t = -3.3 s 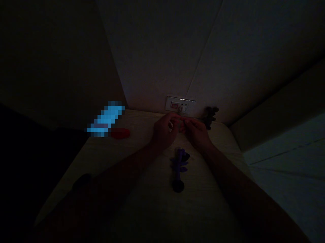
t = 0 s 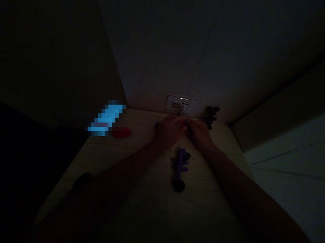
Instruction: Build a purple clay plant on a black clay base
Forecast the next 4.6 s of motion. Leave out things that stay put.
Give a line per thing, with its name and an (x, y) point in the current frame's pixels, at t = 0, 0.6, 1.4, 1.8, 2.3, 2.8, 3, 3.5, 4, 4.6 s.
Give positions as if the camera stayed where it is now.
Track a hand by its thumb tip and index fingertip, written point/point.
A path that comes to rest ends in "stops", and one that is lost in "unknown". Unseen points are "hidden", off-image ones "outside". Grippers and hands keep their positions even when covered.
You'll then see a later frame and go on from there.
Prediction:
left hand: (184, 127)/(186, 121) (180, 124)/(185, 121) (179, 122)/(187, 120) (187, 126)/(184, 126) (187, 125)/(182, 126) (182, 124)/(186, 121) (187, 127)/(185, 126) (188, 126)/(183, 125) (180, 121)/(185, 120) (187, 124)/(185, 126)
right hand: (187, 117)/(184, 127) (192, 113)/(183, 126) (191, 114)/(185, 125) stops

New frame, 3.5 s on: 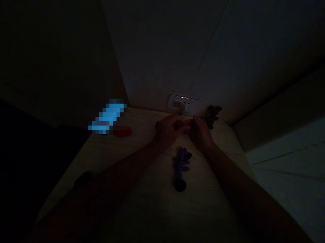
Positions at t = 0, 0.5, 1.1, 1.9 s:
small purple clay piece: (181, 124) hidden hidden (186, 116)
left hand: (189, 126)/(184, 124) (182, 120)/(187, 119) (188, 124)/(187, 125) (190, 118)/(191, 123)
right hand: (192, 114)/(186, 125) (193, 112)/(186, 125) (192, 114)/(186, 125) (200, 112)/(189, 113)

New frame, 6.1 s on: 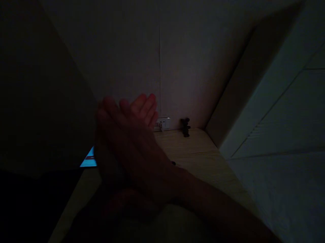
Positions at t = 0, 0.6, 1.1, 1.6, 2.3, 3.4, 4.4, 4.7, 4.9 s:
purple clay plant on black base: hidden (167, 178) (167, 178) (167, 177) (160, 163) (152, 157) stops
right hand: (92, 178)/(90, 109) (193, 93)/(189, 80) (172, 177)/(179, 183) (165, 182)/(172, 187) (156, 173)/(168, 173) (154, 153)/(155, 151) stops

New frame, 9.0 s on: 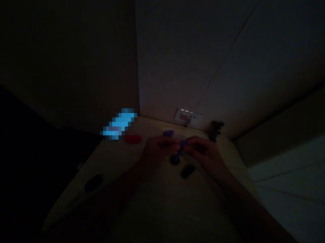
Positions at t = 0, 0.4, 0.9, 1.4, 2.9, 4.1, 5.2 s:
left hand: (181, 146)/(179, 143) (181, 146)/(179, 143) (181, 147)/(178, 143) (181, 147)/(178, 144) (170, 137)/(176, 139) (179, 161)/(181, 140) (180, 160)/(179, 138)
right hand: (183, 148)/(185, 146) (182, 148)/(184, 146) (182, 148)/(184, 147) (182, 149)/(184, 147) (182, 147)/(184, 145) (188, 143)/(186, 146) (190, 150)/(186, 148)

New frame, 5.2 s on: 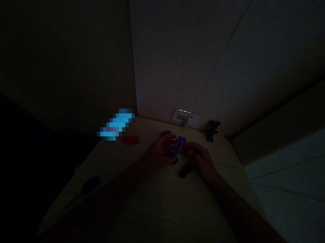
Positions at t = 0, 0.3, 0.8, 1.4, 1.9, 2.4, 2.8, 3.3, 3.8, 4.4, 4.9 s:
purple clay plant on black base: (177, 148) (178, 148) (178, 149) (178, 149) (179, 147) (188, 144) (188, 144) (189, 146) (189, 146) (189, 145) (187, 140)
left hand: (178, 160)/(177, 138) (178, 160)/(176, 138) (178, 161)/(177, 138) (178, 161)/(176, 138) (178, 161)/(177, 138) (177, 154)/(176, 140) (181, 153)/(179, 147) (182, 155)/(180, 148) (181, 156)/(181, 147) (181, 155)/(181, 148) (182, 153)/(179, 145)
right hand: (187, 149)/(183, 148) (184, 153)/(181, 149) (184, 153)/(181, 150) (182, 156)/(180, 150) (172, 165)/(175, 144) (177, 157)/(186, 140) (176, 157)/(185, 141) (181, 155)/(182, 150) (180, 156)/(181, 149) (181, 155)/(182, 151) (183, 150)/(185, 147)

